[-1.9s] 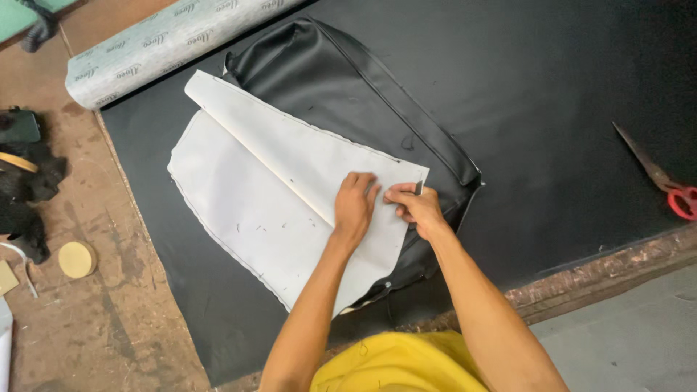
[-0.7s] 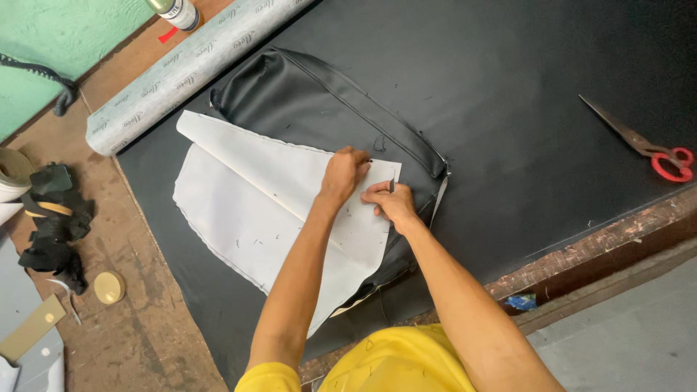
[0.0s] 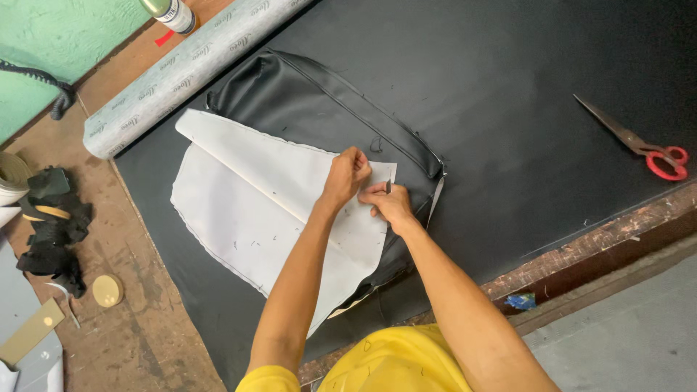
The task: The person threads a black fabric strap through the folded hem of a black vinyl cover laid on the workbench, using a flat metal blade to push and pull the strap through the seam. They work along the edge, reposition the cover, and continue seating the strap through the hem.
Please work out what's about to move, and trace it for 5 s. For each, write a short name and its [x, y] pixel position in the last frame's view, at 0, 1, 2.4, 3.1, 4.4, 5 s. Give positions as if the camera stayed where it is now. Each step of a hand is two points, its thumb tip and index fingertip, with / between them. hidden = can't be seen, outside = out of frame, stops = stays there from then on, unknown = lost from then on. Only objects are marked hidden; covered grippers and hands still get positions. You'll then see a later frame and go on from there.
flat metal blade: [389, 187] [390, 187] [436, 242] [417, 269] [415, 285] [412, 286]
black vinyl cover with white backing: [308, 191] [307, 189] [319, 192] [325, 198] [333, 211] [332, 212]
left hand: [368, 162]/[363, 162] [370, 162]/[370, 152] [405, 257]/[394, 250] [396, 276]/[387, 267] [390, 275]/[377, 274] [386, 277]/[370, 278]
right hand: [359, 195]/[363, 194] [360, 195]/[365, 193] [432, 232]/[426, 220] [403, 254]/[396, 247] [399, 268]/[398, 263] [396, 269]/[396, 265]

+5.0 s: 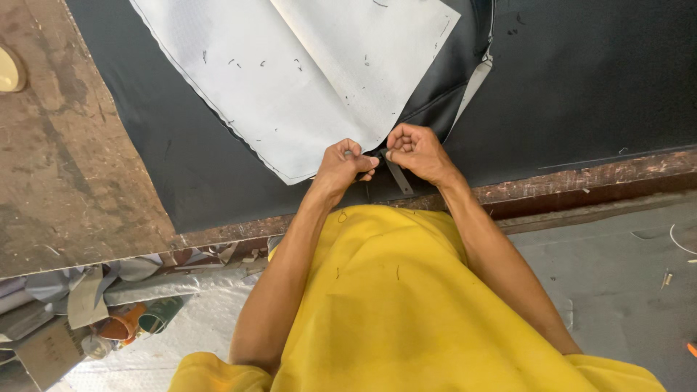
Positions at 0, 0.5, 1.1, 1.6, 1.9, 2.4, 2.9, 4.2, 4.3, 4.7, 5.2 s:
flat metal blade: [399, 175] [397, 177] [413, 165] [417, 146] [419, 152] [396, 171] [393, 173] [384, 181] [383, 180] [387, 183] [389, 177]
black vinyl cover with white backing: [334, 62] [336, 64] [338, 67] [348, 67] [354, 65] [344, 68] [341, 67] [340, 81] stops
black fabric strap: hidden [366, 159] [367, 159] [383, 140] [365, 135] [359, 146] [360, 154] [341, 153] stops
left hand: [375, 159]/[358, 155] [362, 161]/[345, 158] [359, 161]/[362, 154] [386, 151]/[377, 139] [383, 158]/[375, 139] [371, 157]/[360, 142] [373, 161]/[361, 147] [355, 160]/[344, 144] [356, 160]/[346, 144] [356, 159]/[344, 144] [348, 156]/[336, 142]
right hand: [387, 154]/[390, 149] [385, 158]/[389, 153] [395, 147]/[394, 142] [409, 124]/[398, 119] [409, 127]/[401, 118] [382, 147]/[382, 144] [380, 149]/[382, 142] [374, 160]/[377, 155] stops

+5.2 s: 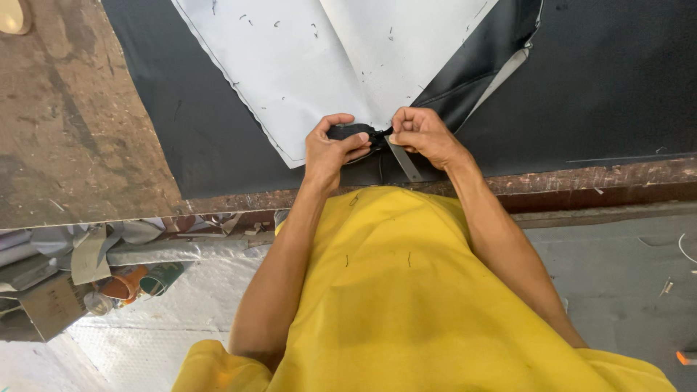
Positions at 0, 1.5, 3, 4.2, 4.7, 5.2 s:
flat metal blade: [404, 160] [394, 171] [381, 168] [382, 176] [381, 171] [379, 170]
black vinyl cover with white backing: [363, 54] [366, 58] [366, 63] [370, 67] [369, 72] [367, 74]
black fabric strap: [353, 132] [360, 136] [346, 136] [334, 137] stops
left hand: [364, 134]/[353, 118] [373, 146]/[358, 138] [357, 144]/[336, 142] [364, 150]/[352, 146] [355, 147]/[339, 145] [354, 149]/[336, 147]
right hand: [389, 138]/[395, 135] [382, 147]/[385, 142] [374, 145]/[378, 139] [375, 152]/[376, 146] [371, 148]/[373, 143] [367, 147]/[371, 141]

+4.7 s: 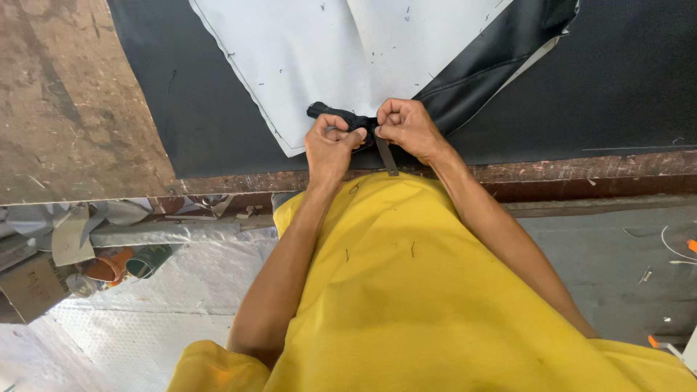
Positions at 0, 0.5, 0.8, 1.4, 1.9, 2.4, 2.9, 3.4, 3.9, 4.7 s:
flat metal blade: [387, 155] [384, 154] [380, 152] [386, 156] [377, 166] [375, 166] [372, 161] [367, 159] [384, 165] [363, 174]
black vinyl cover with white backing: [379, 48] [377, 50] [377, 54] [380, 52] [376, 59] [376, 63] [376, 66] [376, 68] [381, 67] [376, 74]
left hand: [361, 129]/[345, 126] [360, 130]/[341, 128] [350, 128]/[332, 126] [365, 147]/[360, 136] [357, 136]/[343, 139] [356, 137]/[337, 139] [346, 134]/[325, 136] [348, 137]/[328, 138] [356, 151]/[356, 138] [347, 149]/[326, 149]
right hand: [377, 130]/[380, 125] [373, 129]/[378, 123] [371, 127]/[377, 124] [377, 130]/[383, 122] [370, 140]/[373, 135] [369, 140]/[371, 136] [365, 136]/[370, 134] [361, 136]/[364, 133] [376, 138]/[380, 131] [359, 148]/[365, 145]

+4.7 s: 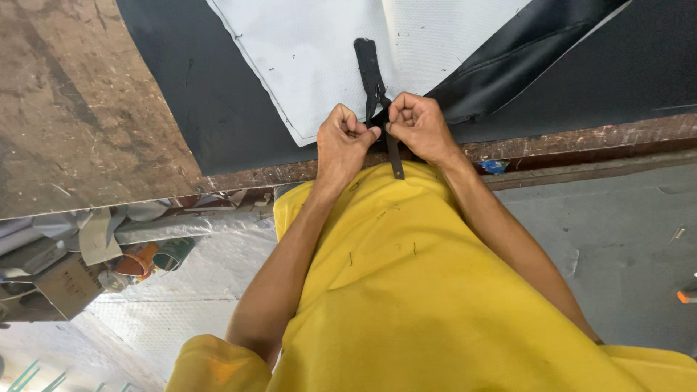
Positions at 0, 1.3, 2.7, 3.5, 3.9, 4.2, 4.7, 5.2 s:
flat metal blade: [394, 155] [387, 159] [376, 157] [395, 158] [401, 157] [404, 154] [406, 157] [393, 155]
black vinyl cover with white backing: [405, 41] [402, 49] [398, 49] [401, 43] [397, 37] [398, 33] [394, 37] [385, 41]
black fabric strap: [371, 78] [376, 82] [369, 82] [379, 75] [394, 67] [414, 73] [414, 70] [407, 89]
left hand: [376, 129]/[355, 130] [362, 123]/[341, 120] [350, 118]/[328, 118] [352, 132]/[361, 121] [331, 73]/[337, 64] [354, 73]/[359, 59] [379, 138]/[368, 132] [360, 128]/[358, 114]
right hand: [388, 127]/[395, 123] [382, 129]/[388, 124] [373, 128]/[378, 123] [390, 129]/[395, 123] [394, 129]/[397, 122] [397, 126]/[402, 118] [397, 131]/[402, 122] [390, 128]/[394, 121]

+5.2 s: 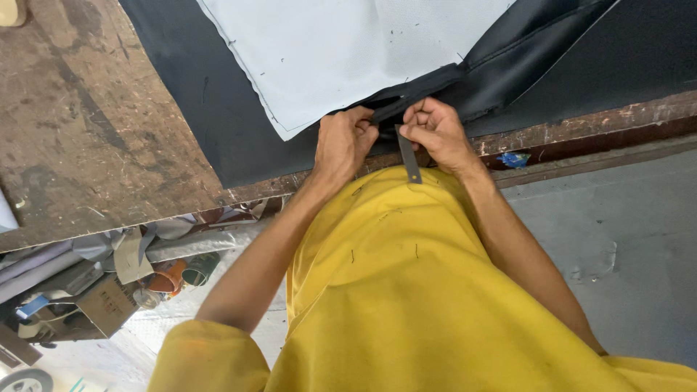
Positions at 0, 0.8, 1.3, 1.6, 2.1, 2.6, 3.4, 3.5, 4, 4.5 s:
flat metal blade: [408, 155] [388, 159] [383, 157] [383, 157] [381, 153] [379, 150] [375, 162] [376, 162] [380, 160] [388, 160]
black vinyl cover with white backing: [392, 41] [401, 46] [398, 50] [400, 49] [399, 50] [398, 53] [399, 61] stops
black fabric strap: [418, 87] [407, 112] [403, 119] [400, 115] [387, 108] [366, 92] [381, 123] [383, 125] [378, 127] [395, 113]
left hand: [373, 130]/[370, 117] [369, 135]/[366, 127] [365, 137]/[365, 129] [363, 135]/[363, 127] [358, 131]/[356, 122] [343, 127]/[342, 122] [341, 134]/[341, 127] [340, 134]/[341, 127] [339, 131]/[338, 124] [365, 155]/[357, 143]
right hand: [403, 128]/[407, 120] [384, 135]/[381, 127] [381, 132]/[386, 125] [382, 132]/[379, 125] [380, 128]/[382, 122] [377, 123]/[386, 122] [371, 135]/[376, 132] [372, 136]/[375, 132] [373, 134]/[376, 129] [382, 133]/[381, 130]

